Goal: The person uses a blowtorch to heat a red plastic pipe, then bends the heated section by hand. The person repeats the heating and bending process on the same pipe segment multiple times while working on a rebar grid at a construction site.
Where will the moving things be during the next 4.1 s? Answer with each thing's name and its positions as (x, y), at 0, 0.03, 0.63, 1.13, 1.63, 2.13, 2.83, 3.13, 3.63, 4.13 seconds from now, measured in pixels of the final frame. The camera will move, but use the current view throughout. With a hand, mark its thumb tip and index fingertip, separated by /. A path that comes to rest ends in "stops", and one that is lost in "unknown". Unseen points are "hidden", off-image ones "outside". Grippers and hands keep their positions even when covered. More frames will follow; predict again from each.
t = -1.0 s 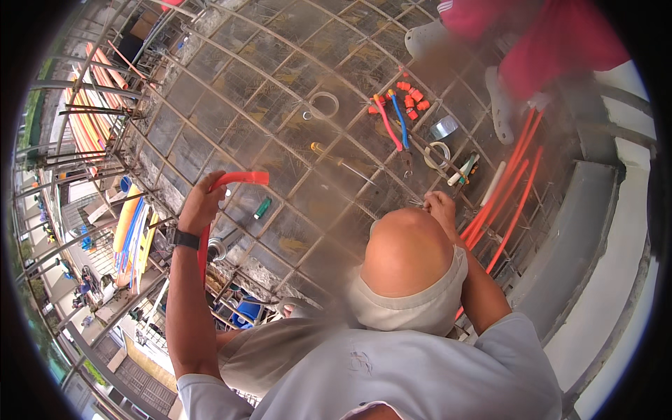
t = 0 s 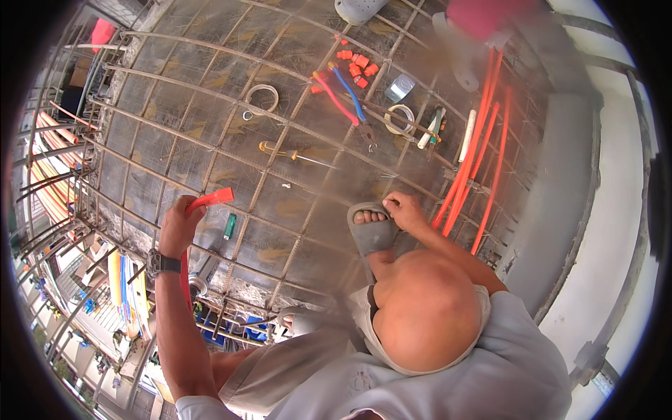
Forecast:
long red plastic pipe with bent end: (185, 262) (186, 263) (190, 265) (188, 254) (159, 236) (171, 227) (190, 206) (191, 234) (327, 319) hidden
left hand: (201, 209)/(195, 200) (202, 208)/(196, 200) (209, 199)/(209, 185) (213, 188)/(209, 192) (189, 161)/(186, 174) (206, 150)/(202, 158) (205, 160)/(215, 162) (201, 190)/(217, 176) (369, 393)/(306, 283) unknown
right hand: (386, 201)/(387, 201) (386, 201)/(388, 201) (397, 161)/(399, 162) (429, 198)/(432, 199) (436, 288)/(439, 290) (421, 314)/(422, 319) (429, 292)/(428, 293) (442, 260)/(441, 263) (456, 252)/(455, 257) (491, 314)/(487, 319)

